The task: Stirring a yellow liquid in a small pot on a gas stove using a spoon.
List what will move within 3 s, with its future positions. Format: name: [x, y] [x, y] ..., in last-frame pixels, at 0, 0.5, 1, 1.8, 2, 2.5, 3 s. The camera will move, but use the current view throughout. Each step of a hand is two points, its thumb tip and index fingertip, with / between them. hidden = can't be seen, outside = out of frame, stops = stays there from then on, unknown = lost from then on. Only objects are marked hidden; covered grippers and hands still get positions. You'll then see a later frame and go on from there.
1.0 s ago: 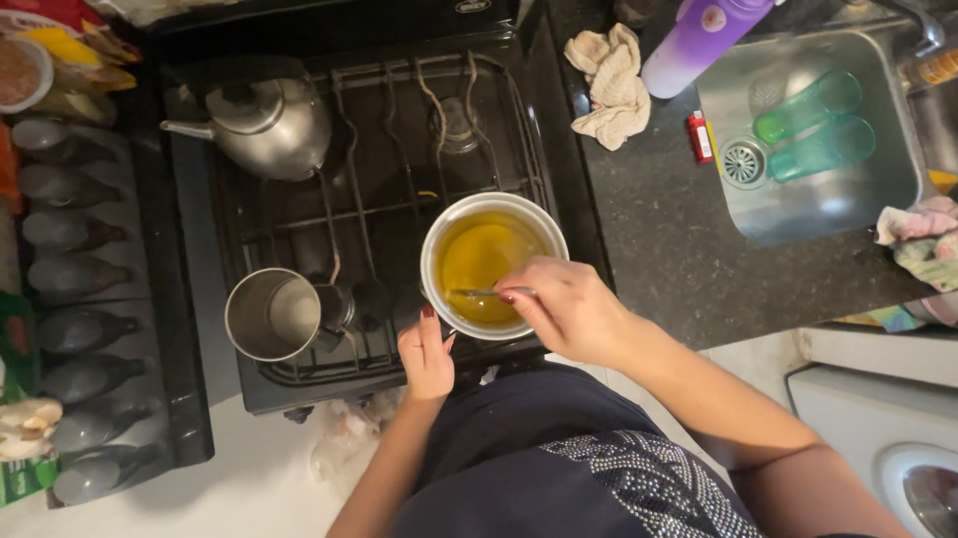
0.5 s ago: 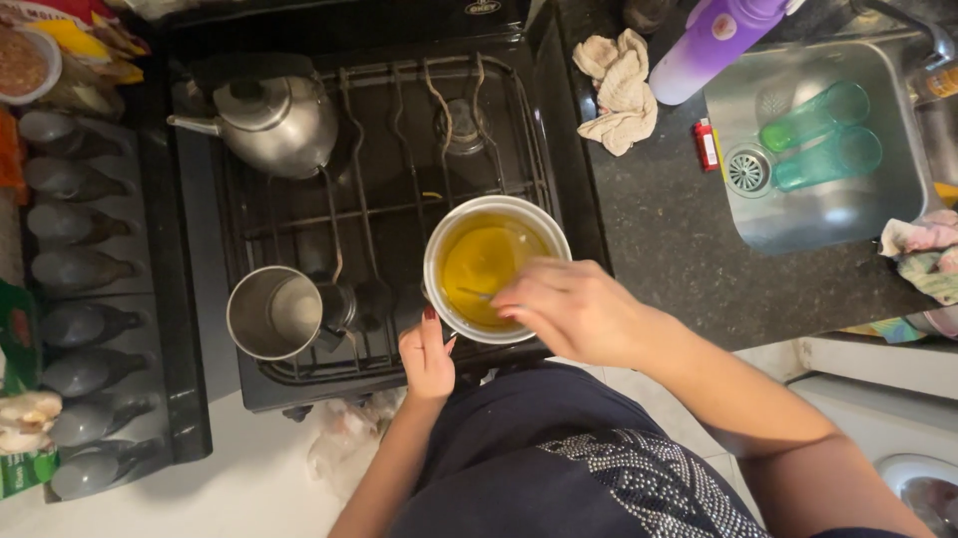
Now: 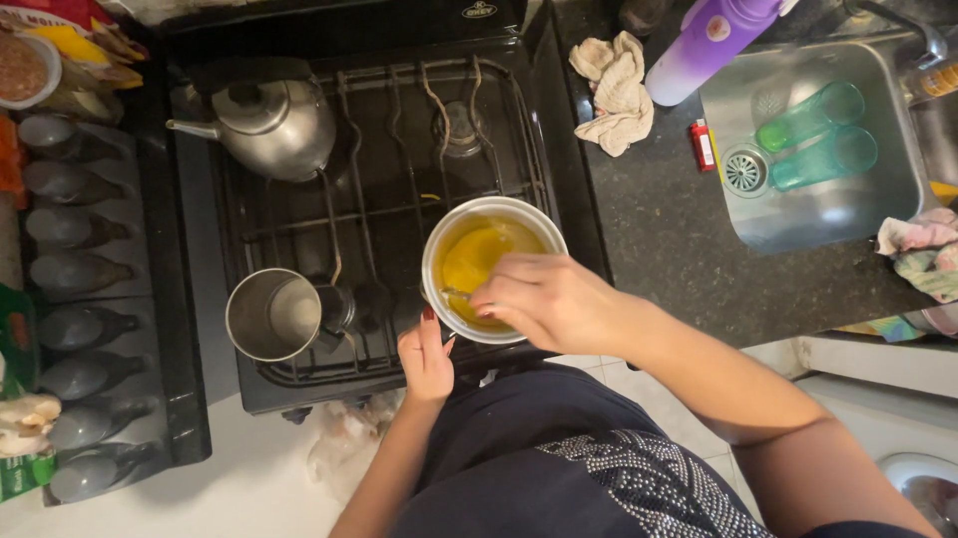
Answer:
metal spoon: [463, 296] [456, 294] [477, 258] [449, 245] stops
right hand: [489, 317]/[487, 304] [485, 319]/[483, 308] [495, 262]/[491, 256] [445, 229]/[449, 224] [441, 233]/[446, 225] [455, 227]/[457, 219] [452, 234]/[453, 223]

